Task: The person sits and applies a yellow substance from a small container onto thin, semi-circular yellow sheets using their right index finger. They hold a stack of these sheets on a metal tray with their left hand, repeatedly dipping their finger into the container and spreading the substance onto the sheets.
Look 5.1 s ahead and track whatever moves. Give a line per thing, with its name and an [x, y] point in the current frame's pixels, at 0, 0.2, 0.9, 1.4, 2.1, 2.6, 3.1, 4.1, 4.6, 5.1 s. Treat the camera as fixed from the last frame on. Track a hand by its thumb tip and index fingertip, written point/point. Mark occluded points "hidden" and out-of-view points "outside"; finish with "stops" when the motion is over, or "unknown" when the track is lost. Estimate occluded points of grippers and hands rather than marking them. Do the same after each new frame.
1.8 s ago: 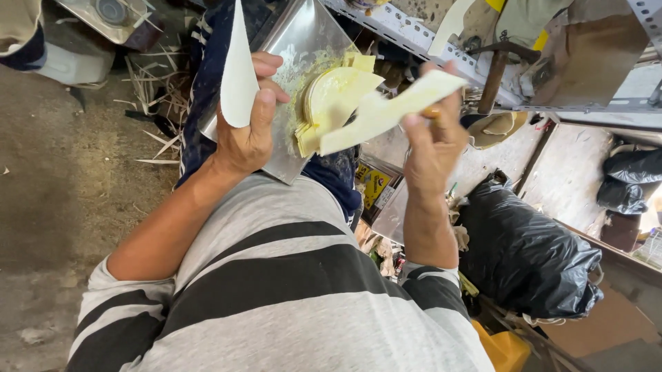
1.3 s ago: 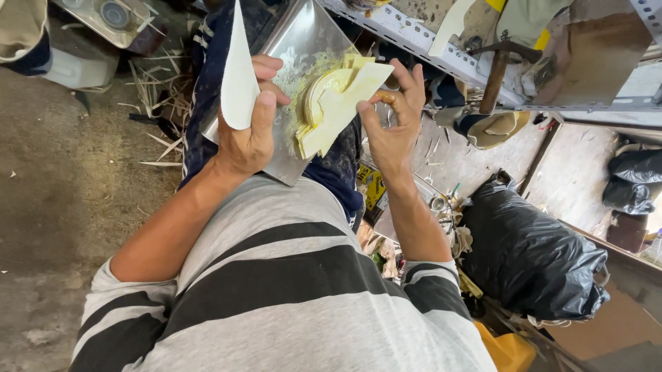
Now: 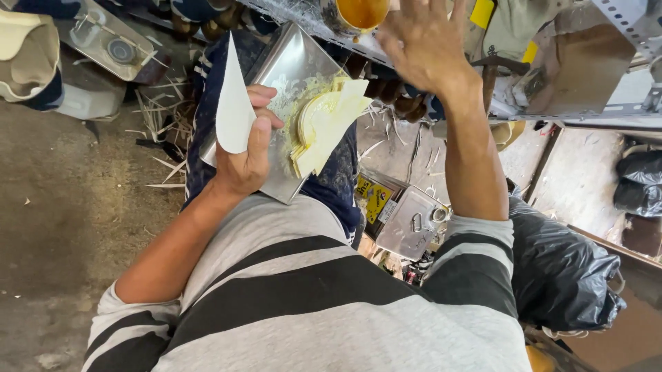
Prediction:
semi-circular cream sheet: [234, 105] [233, 105] [292, 166] [295, 159] [213, 128] [210, 122] [211, 119] [213, 114] [272, 125] [354, 176]
left hand: [262, 121]/[271, 106] [262, 122]/[271, 107] [303, 172]/[313, 156] [309, 168]/[318, 151] [252, 140]/[261, 123] [247, 135]/[259, 119] [247, 135]/[259, 117] [253, 132]/[263, 113] [299, 160]/[308, 152] [342, 215]/[352, 238]
right hand: [378, 31]/[382, 13] [436, 45]/[425, 32] [363, 106]/[355, 75] [359, 110]/[344, 73] [322, 146]/[340, 94] [305, 179]/[310, 130] [295, 200]/[291, 163] [339, 141]/[315, 112] [425, 97]/[464, 64] [376, 176]/[368, 77]

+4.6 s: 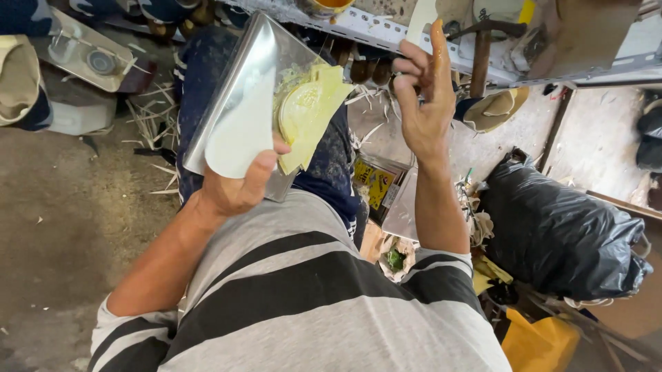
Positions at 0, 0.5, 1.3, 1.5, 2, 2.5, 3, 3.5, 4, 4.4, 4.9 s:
semi-circular cream sheet: [243, 124] [332, 168] [297, 139] [292, 119] [306, 113] [304, 108] [306, 109] [306, 108] [311, 109] [302, 111] [292, 120]
left hand: [273, 157]/[286, 148] [321, 210]/[338, 231] [207, 135]/[206, 106] [255, 150]/[257, 123] [314, 177]/[309, 113] [313, 167]/[309, 106] [313, 166]/[312, 105] [310, 167]/[312, 108] [298, 165]/[295, 100] [285, 156]/[287, 95] [276, 155]/[275, 86]
right hand: [405, 75]/[440, 33] [352, 165]/[337, 61] [307, 116]/[264, 73] [316, 83]/[313, 21] outside unknown

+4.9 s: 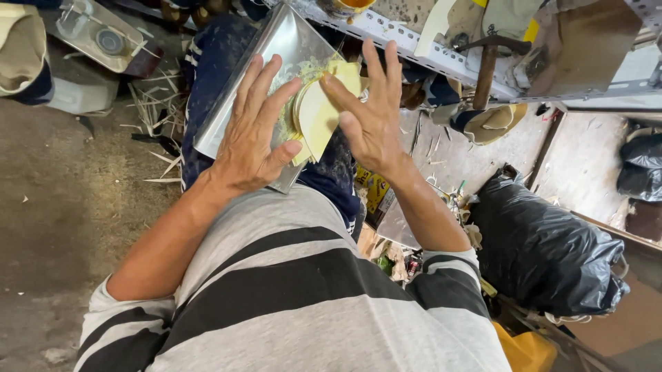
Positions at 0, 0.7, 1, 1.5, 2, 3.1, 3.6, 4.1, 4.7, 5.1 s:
semi-circular cream sheet: [320, 114] [320, 114] [320, 114] [320, 114] [335, 102] [318, 112] [322, 106] [327, 107] stops
left hand: [295, 145]/[298, 78] [281, 142]/[284, 74] [280, 141]/[284, 74] [277, 138]/[284, 73] [264, 137]/[275, 73] [270, 141]/[284, 82] [284, 138]/[297, 108] [292, 140]/[301, 111] [299, 143]/[307, 113] [302, 141]/[309, 113]
right hand: [343, 110]/[331, 72] [312, 141]/[304, 85] [319, 159]/[297, 119] [327, 163]/[327, 128] [351, 108]/[355, 107] [367, 89]/[401, 45] outside [383, 42]/[389, 54] [389, 114]/[387, 81] [353, 121]/[347, 92]

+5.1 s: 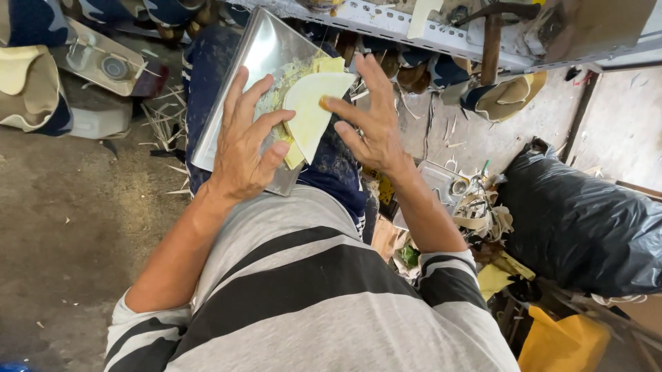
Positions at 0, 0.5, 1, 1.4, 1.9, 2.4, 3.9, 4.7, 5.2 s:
notched curved pale yellow strip: [423, 10] [423, 10] [423, 10] [423, 10] [423, 10] [423, 10] [423, 10] [297, 73] [252, 108]
left hand: [280, 145]/[292, 114] [277, 143]/[293, 115] [274, 141]/[292, 113] [269, 142]/[279, 102] [253, 139]/[269, 99] [250, 141]/[268, 100] [252, 134]/[266, 97] [280, 83]/[288, 63] [233, 109]/[230, 90]
right hand: [340, 116]/[330, 87] [333, 156]/[326, 131] [319, 150]/[307, 117] [364, 118]/[337, 91] [322, 150]/[310, 117] [301, 132]/[290, 78] [412, 43]/[450, 1] [364, 138]/[434, 102] outside

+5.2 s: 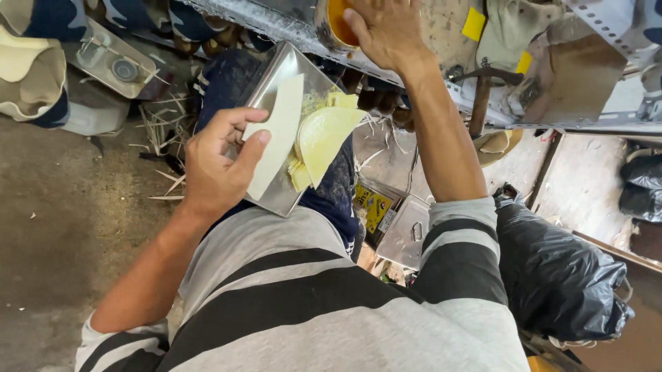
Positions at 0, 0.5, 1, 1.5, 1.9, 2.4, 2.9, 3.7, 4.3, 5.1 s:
notched curved pale yellow strip: [277, 132] [300, 130] [346, 135] [340, 139] [340, 139] [335, 143] stops
left hand: [262, 132]/[261, 114] [284, 136]/[284, 122] [345, 145]/[336, 110] [334, 192]/[328, 153] [332, 191]/[327, 153] [295, 169]/[279, 127] [289, 167]/[281, 122] stops

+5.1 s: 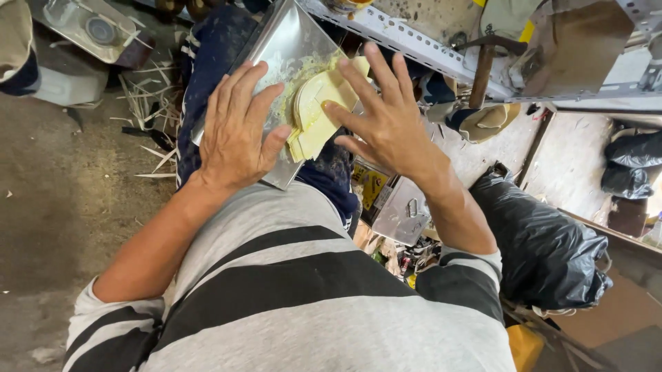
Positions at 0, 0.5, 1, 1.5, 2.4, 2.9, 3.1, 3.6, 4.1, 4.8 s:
notched curved pale yellow strip: [330, 112] [343, 95] [340, 114] [334, 110] stops
right hand: [328, 139]/[326, 104] [358, 94]/[362, 87] [356, 112]/[357, 112] [353, 107]/[359, 102] [354, 106]/[334, 95] outside outside [480, 21]/outside [366, 108]/[349, 87] [365, 90]/[343, 61]

